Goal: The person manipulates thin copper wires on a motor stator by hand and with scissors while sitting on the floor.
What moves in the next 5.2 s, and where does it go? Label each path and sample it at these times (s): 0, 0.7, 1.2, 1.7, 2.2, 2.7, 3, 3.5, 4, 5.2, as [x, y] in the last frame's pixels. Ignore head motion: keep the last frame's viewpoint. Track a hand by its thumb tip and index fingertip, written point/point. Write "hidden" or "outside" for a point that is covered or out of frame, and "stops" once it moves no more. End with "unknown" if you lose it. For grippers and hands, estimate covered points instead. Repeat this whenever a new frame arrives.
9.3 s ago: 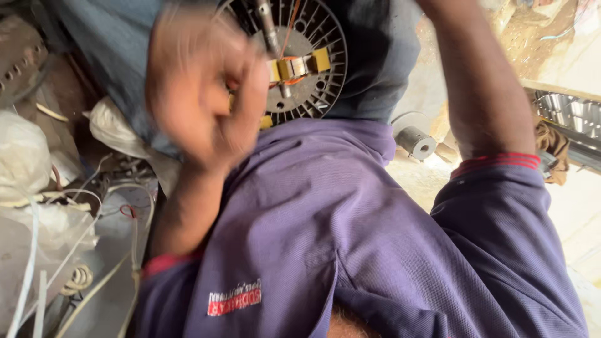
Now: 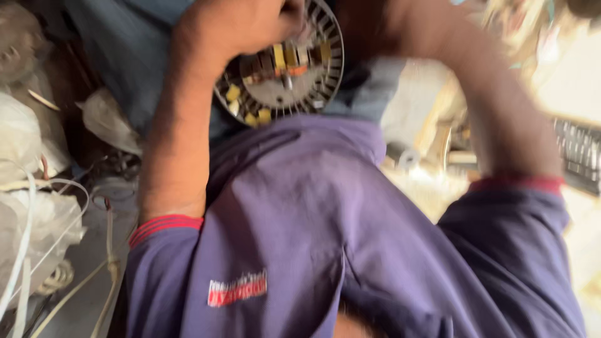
motor stator with copper coils: hidden [274, 71] [305, 55] [300, 60] [302, 70] [319, 75] [318, 72] [307, 48] [312, 52] [298, 48]
right hand: [360, 57]/[366, 49] [430, 86]/[424, 75] [368, 47]/[376, 26] [356, 55]/[349, 45] [353, 8]/[345, 9] unknown

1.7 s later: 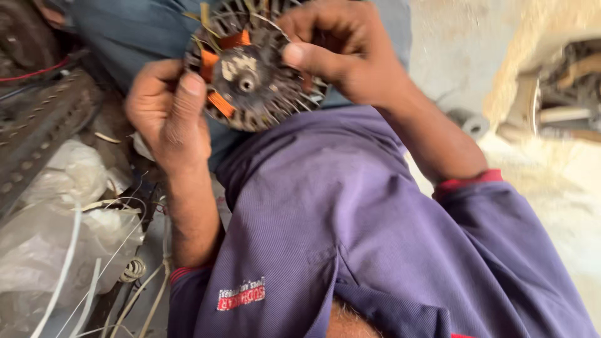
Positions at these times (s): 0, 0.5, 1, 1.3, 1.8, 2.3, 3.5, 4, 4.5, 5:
motor stator with copper coils: [244, 75] [256, 82] [271, 82] [272, 79] [259, 60] [266, 61] [251, 63] [255, 84] [264, 92] [263, 102]
left hand: [197, 82]/[196, 71] [213, 85]/[213, 73] [229, 90]/[227, 75] [242, 106]/[231, 89] [237, 85]/[221, 63] [252, 86]/[227, 66] [243, 79]/[224, 65] [203, 90]/[197, 66] [213, 111]/[201, 80] [213, 124]/[201, 93]
right hand: [292, 55]/[289, 47] [283, 10]/[286, 11] unknown

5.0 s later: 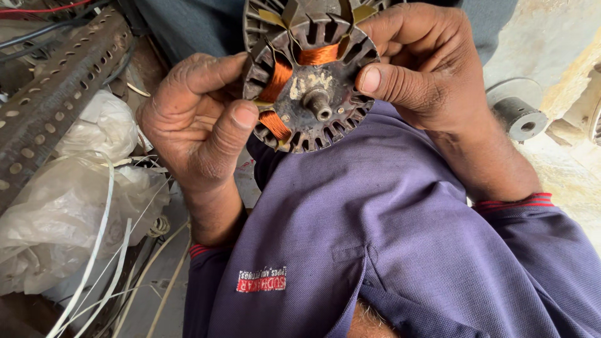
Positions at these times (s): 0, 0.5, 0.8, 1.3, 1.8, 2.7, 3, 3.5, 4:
motor stator with copper coils: [310, 86] [317, 89] [317, 89] [314, 81] [312, 65] [334, 57] [326, 47] [334, 34] [332, 46]
left hand: [246, 107]/[236, 66] [269, 116]/[246, 65] [256, 108]/[245, 60] [234, 79]/[242, 46] [277, 70]/[252, 35] [303, 99]/[264, 86] [299, 65]/[270, 65] [273, 98]/[246, 58] [280, 82]/[260, 53]
right hand: [364, 82]/[354, 50] [364, 75]/[351, 54] [368, 77]/[354, 57] [379, 77]/[363, 56] [364, 83]/[366, 42] [389, 77]/[376, 33] [382, 85]/[377, 24] [387, 63]/[371, 9] [373, 72]/[378, 24]

